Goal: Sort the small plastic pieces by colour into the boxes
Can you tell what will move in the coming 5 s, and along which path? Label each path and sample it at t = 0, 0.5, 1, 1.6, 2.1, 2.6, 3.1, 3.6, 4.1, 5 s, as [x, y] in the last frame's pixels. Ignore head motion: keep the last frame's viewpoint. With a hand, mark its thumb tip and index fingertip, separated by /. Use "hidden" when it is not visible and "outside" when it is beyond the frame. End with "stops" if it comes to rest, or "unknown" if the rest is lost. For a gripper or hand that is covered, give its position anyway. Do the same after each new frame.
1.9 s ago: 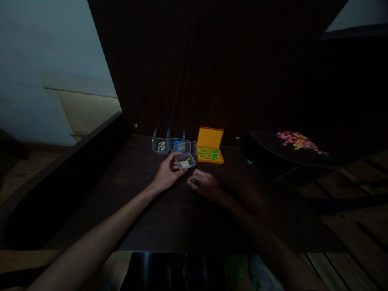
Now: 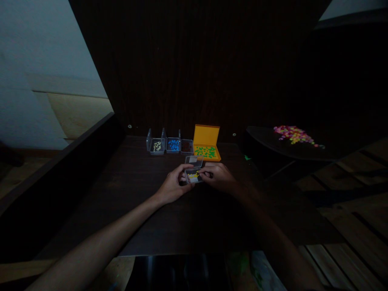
small clear box of yellow pieces: [194, 175] [193, 173] [192, 171] [192, 174] [191, 175] [190, 175] [190, 175] [189, 175] [188, 174] [179, 167]
left hand: [195, 185]/[194, 168] [193, 184]/[192, 166] [193, 182]/[182, 168] [189, 185]/[188, 159] [186, 183]/[188, 163] [185, 182]/[188, 163] [184, 183]/[186, 160] [184, 183]/[185, 158] [183, 183]/[184, 158] [174, 175]/[176, 151]
right hand: [202, 175]/[198, 176] [203, 172]/[196, 172] [202, 171]/[203, 153] [195, 185]/[198, 157] [194, 184]/[193, 163] [194, 185]/[195, 159] [194, 185]/[196, 158] [213, 148]/[213, 144] [214, 131]/[211, 127] [220, 142]/[212, 134]

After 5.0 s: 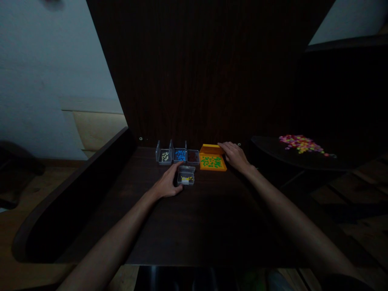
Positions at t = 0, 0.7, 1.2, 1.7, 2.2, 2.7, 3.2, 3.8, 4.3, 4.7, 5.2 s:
small clear box of yellow pieces: [186, 177] [186, 177] [186, 177] [186, 177] [186, 177] [186, 177] [187, 177] [193, 182] [193, 183] stops
left hand: [181, 185]/[183, 161] [183, 184]/[184, 162] [183, 184]/[183, 162] [183, 184]/[183, 162] [183, 184]/[184, 162] [183, 184]/[184, 162] [184, 184]/[185, 162] [190, 187]/[195, 172] [191, 187]/[196, 178] [190, 188]/[195, 179] [187, 188]/[191, 172]
right hand: [226, 152]/[217, 145] [223, 174]/[218, 171] [222, 174]/[219, 171] [224, 172]/[219, 168] [222, 165]/[216, 162] [221, 163]/[217, 160] [210, 171]/[210, 159] [197, 189]/[191, 174] [197, 188]/[190, 180] [197, 189]/[191, 182] [200, 167]/[197, 162]

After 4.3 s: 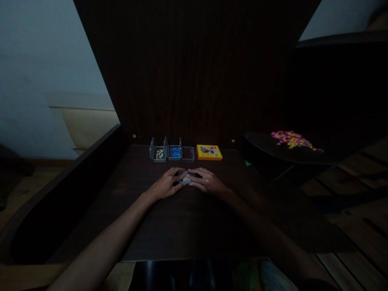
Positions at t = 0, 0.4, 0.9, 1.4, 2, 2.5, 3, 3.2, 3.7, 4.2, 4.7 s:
small clear box of yellow pieces: [187, 179] [187, 179] [185, 179] [175, 174] [171, 172] [168, 171] [165, 169] stops
clear box of dark red pieces: [188, 154] [188, 154] [188, 154] [189, 160] [189, 172] [190, 174] [191, 178] [191, 178] [191, 177] [191, 177] [195, 179]
left hand: [186, 184]/[190, 175] [185, 184]/[190, 176] [181, 185]/[186, 168] [171, 181]/[175, 170] [175, 179]/[175, 162] [189, 187]/[181, 159] [184, 185]/[188, 172] [185, 186]/[191, 171] [185, 185]/[192, 177] stops
right hand: [191, 185]/[184, 177] [191, 185]/[185, 178] [195, 164]/[191, 159] [196, 169]/[193, 169] [199, 175]/[198, 160] [198, 180]/[200, 161] [196, 185]/[192, 166] [196, 186]/[190, 170] [196, 185]/[189, 175] [195, 185]/[188, 176] [192, 186]/[189, 171]

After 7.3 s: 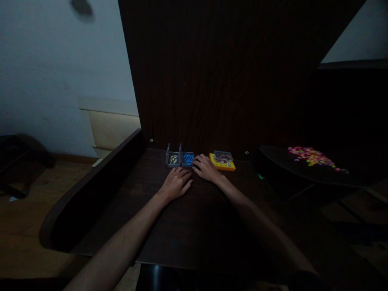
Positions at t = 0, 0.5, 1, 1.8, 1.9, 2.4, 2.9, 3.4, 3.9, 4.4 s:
clear box of blue pieces: [188, 159] [194, 168] [200, 178] [204, 181] stops
left hand: [192, 181]/[193, 176] [189, 178]/[185, 159] [196, 188]/[191, 162] [195, 188]/[201, 178] [195, 188]/[200, 180] [198, 191]/[202, 182] stops
right hand: [193, 167]/[190, 165] [194, 180]/[191, 176] [202, 193]/[196, 182] [209, 192]/[211, 169] [208, 191]/[208, 171] [207, 193]/[203, 179] stops

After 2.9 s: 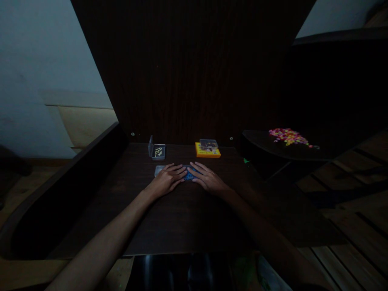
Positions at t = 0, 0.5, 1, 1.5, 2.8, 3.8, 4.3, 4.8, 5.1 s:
clear box of blue pieces: [190, 173] [189, 173] [189, 173] [189, 173] [208, 140] stops
left hand: [183, 181]/[189, 174] [183, 180]/[189, 174] [180, 181]/[190, 174] [183, 180]/[188, 174] [155, 155]/[153, 146] [154, 154]/[150, 146] [154, 155]/[148, 143] [150, 155]/[151, 150] [156, 154]/[145, 145]
right hand: [193, 181]/[187, 169] [193, 180]/[186, 170] [193, 180]/[186, 170] [192, 181]/[186, 170] [210, 145]/[207, 137] [210, 148]/[208, 138] [211, 152]/[213, 135] [209, 166]/[214, 147] [200, 176]/[203, 156]

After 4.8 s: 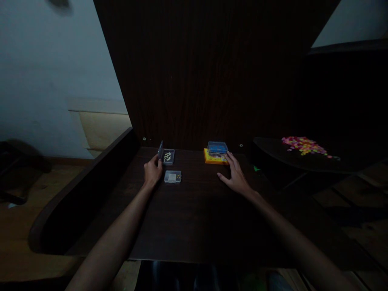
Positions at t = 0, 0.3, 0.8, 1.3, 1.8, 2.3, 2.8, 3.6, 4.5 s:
clear box of cream pieces: [168, 157] [168, 157] [166, 156] [166, 157] [171, 153] [204, 179] [201, 184] stops
left hand: [160, 159]/[161, 154] [165, 159]/[155, 149] [168, 164]/[155, 149] [168, 163]/[156, 150] [170, 160]/[164, 151] [197, 188]/[198, 179] [198, 193]/[201, 181] [195, 191]/[202, 182] [194, 192]/[201, 182]
right hand: [218, 173]/[223, 154] [209, 183]/[212, 162] [206, 189]/[207, 168] [207, 189]/[207, 168] [208, 188]/[208, 168] [206, 191]/[210, 165] [205, 192]/[199, 177] stops

